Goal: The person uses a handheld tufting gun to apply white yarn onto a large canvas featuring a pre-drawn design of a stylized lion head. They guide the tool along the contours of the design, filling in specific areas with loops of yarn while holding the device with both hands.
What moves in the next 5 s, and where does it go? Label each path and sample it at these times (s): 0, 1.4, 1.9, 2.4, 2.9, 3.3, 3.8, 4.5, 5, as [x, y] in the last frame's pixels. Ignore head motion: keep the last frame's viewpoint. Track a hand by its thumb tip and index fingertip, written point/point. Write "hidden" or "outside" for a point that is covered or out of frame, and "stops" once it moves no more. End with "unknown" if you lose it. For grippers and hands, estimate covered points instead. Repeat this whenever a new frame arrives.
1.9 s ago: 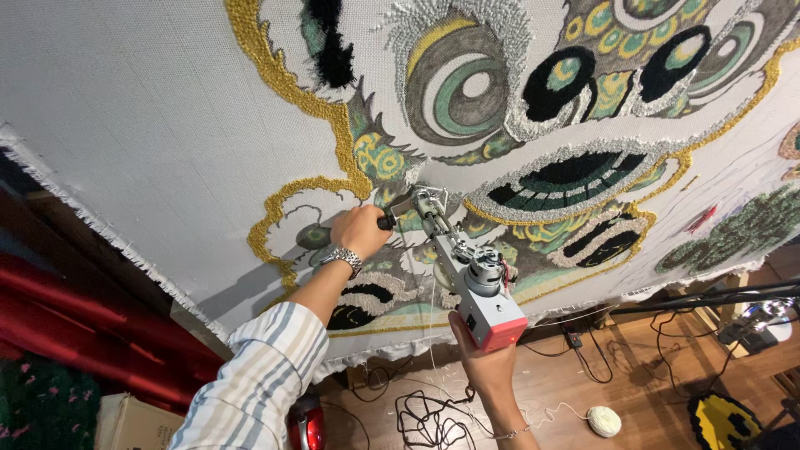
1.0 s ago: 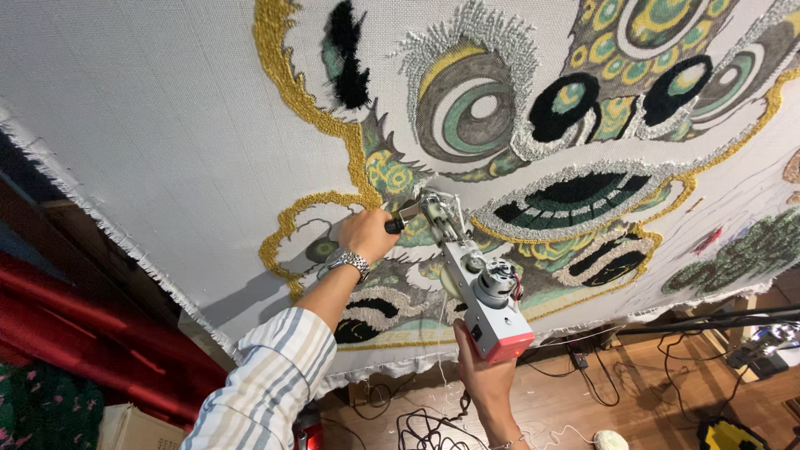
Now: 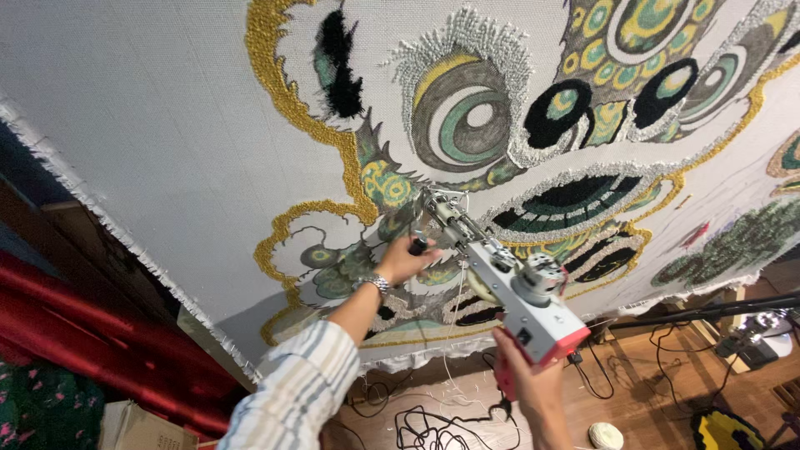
grey and red tufting gun: [505, 281] [523, 303] [516, 297] [492, 288] [485, 283] [485, 282] [490, 273] [508, 274] [566, 285]
white yarn strand: [458, 300] [440, 323] [439, 321] [456, 309] [456, 309] [456, 309] [456, 309] [456, 309] [484, 320]
left hand: [442, 253]/[431, 248] [451, 288]/[450, 295] [447, 285]/[438, 291] [426, 263]/[408, 265] [406, 247]/[396, 248] [405, 244]/[397, 242] [404, 237]/[394, 229] [443, 248]/[427, 249] [492, 260]/[494, 264]
right hand: [499, 336]/[504, 332] [527, 352]/[525, 352] [518, 345]/[518, 343] [480, 330]/[483, 333] [466, 329]/[471, 329] [467, 326]/[470, 325] [470, 317]/[472, 322] [499, 322]/[504, 321] [580, 340]/[563, 330]

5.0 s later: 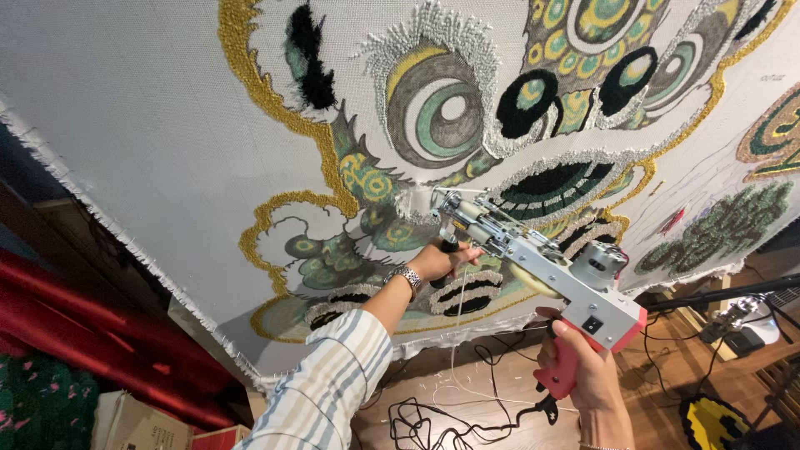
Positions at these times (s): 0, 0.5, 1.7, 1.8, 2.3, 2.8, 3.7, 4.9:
grey and red tufting gun: [548, 273] [577, 283] [576, 276] [578, 276] [577, 280] [576, 286] [571, 289] [557, 303]
white yarn strand: [459, 306] [500, 313] stops
left hand: [477, 250]/[479, 254] [423, 226]/[422, 230] [408, 217]/[405, 225] [406, 218]/[405, 223] [414, 231]/[404, 233] [407, 220]/[403, 223] [416, 245]/[415, 240] [396, 222]/[387, 183]
right hand: [559, 325]/[545, 316] [587, 344]/[564, 327] [586, 330]/[564, 321] [587, 331]/[565, 322] [590, 337]/[569, 328] [590, 343]/[574, 334] [590, 345]/[574, 336] [573, 365]/[549, 353]

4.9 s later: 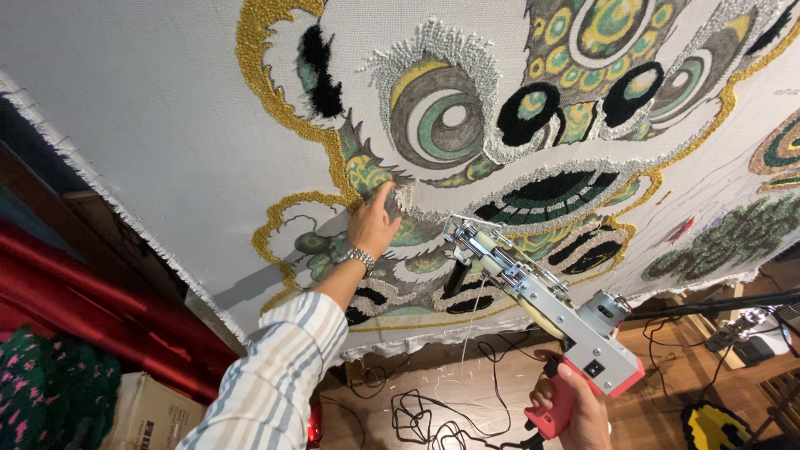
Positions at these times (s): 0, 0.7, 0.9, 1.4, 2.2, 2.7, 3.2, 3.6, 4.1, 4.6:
grey and red tufting gun: [551, 306] [549, 257] [548, 261] [464, 260] [515, 289] [526, 291] [527, 294] [529, 296] [564, 248] [484, 255]
white yarn strand: [474, 315] [474, 327] [493, 350] [470, 374] [437, 352] [428, 342] [425, 346] [432, 345] [462, 325] [480, 334]
left hand: [400, 221]/[393, 183] [470, 270]/[467, 275] [463, 289]/[467, 287] [419, 317]/[421, 310] [436, 301]/[439, 306] [445, 304]/[443, 307] [443, 309]/[433, 323] [445, 309]/[450, 307] [472, 271]/[483, 272] [420, 261]/[427, 265]
right hand: [563, 367]/[541, 354] [615, 298]/[565, 307] [669, 273]/[578, 280] [777, 339]/[666, 264] [569, 316]/[539, 332] [571, 331]/[540, 345] [570, 335]/[540, 348] [569, 338]/[538, 349] [506, 349]/[499, 310] outside

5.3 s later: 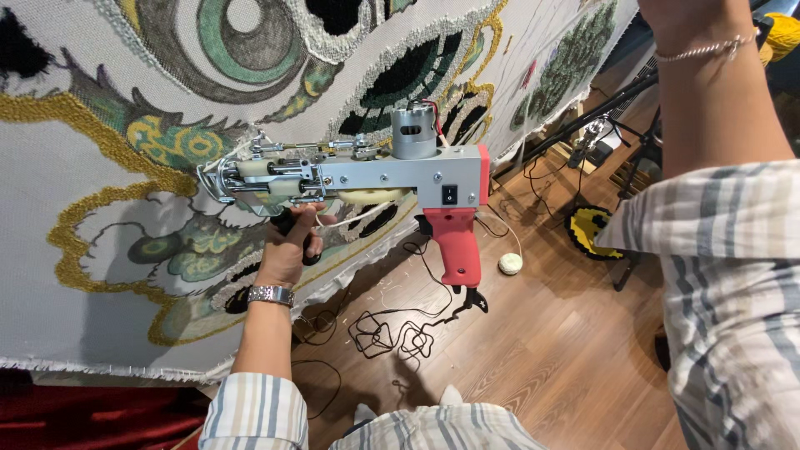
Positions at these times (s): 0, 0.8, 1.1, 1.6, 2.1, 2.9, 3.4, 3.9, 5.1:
grey and red tufting gun: [369, 177] [374, 165] [411, 169] [434, 178] [421, 189] [396, 203] [397, 206] [392, 202] [356, 207]
white yarn strand: [356, 217] [365, 236] [373, 246] [344, 281] [350, 258] [311, 260] [306, 261] [306, 259] [301, 254]
left hand: [311, 208]/[323, 208] [311, 211]/[322, 208] [342, 207]/[346, 211] [363, 221]/[369, 221] [343, 218]/[340, 218] [325, 223]/[315, 226] [324, 224]/[315, 227] [320, 221]/[311, 226] [268, 206]/[255, 210]
right hand: outside [517, 197]/[507, 181] [485, 206]/[457, 204] [481, 203]/[463, 221] [451, 221]/[444, 229] [416, 241]/[415, 243] [419, 242]/[417, 245] [413, 240]/[413, 240] [356, 259]/[371, 258]

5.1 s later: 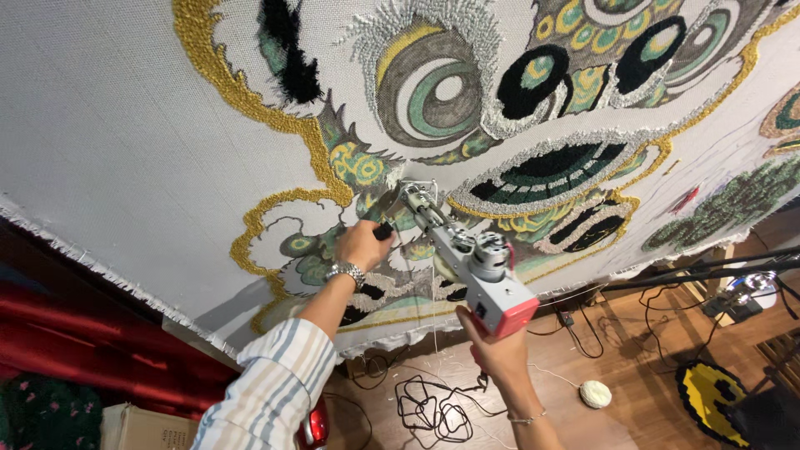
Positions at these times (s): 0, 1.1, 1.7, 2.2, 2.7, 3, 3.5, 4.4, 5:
grey and red tufting gun: [475, 265] [465, 262] [471, 261] [473, 260] [505, 258] [531, 263] [534, 272] [516, 275] [508, 270]
white yarn strand: [434, 306] [434, 306] [434, 306] [434, 306] [442, 296] [460, 295] [454, 317] [434, 321] [424, 312]
left hand: [396, 235]/[383, 234] [380, 224]/[369, 211] [381, 220]/[370, 207] [383, 216]/[371, 206] [448, 243]/[436, 223] [466, 249]/[463, 250] [461, 261]/[462, 264] [444, 270]/[442, 275] [443, 264]/[436, 266]
right hand: [462, 315]/[474, 319] [455, 315]/[461, 313] [458, 314]/[463, 307] [460, 312]/[465, 309] [519, 321]/[518, 315] [545, 330]/[531, 314] [548, 339]/[533, 324] [526, 332]/[513, 321] [517, 327]/[504, 317]

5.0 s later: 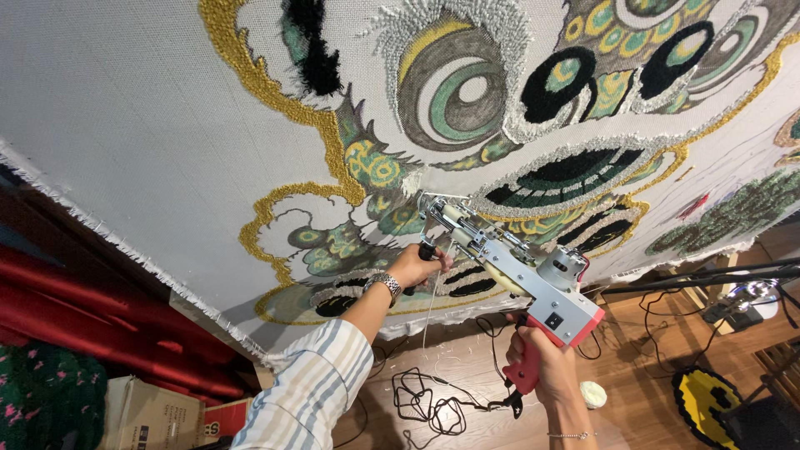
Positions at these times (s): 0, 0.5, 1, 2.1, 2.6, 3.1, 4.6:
grey and red tufting gun: [516, 271] [496, 263] [477, 258] [486, 248] [492, 247] [555, 257] [550, 278]
white yarn strand: [430, 310] [425, 295] [425, 287] hidden [449, 273] [469, 288] [462, 308]
left hand: [449, 261]/[443, 263] [437, 240]/[435, 243] [416, 228]/[399, 242] [417, 215]/[399, 226] [424, 212]/[411, 224] [481, 234]/[483, 233] [479, 265]/[478, 254]
right hand: [523, 329]/[511, 318] [494, 314]/[490, 302] [467, 313]/[469, 308] [474, 304]/[479, 295] [484, 304]/[486, 300] [570, 323]/[556, 301] [573, 345]/[547, 328]

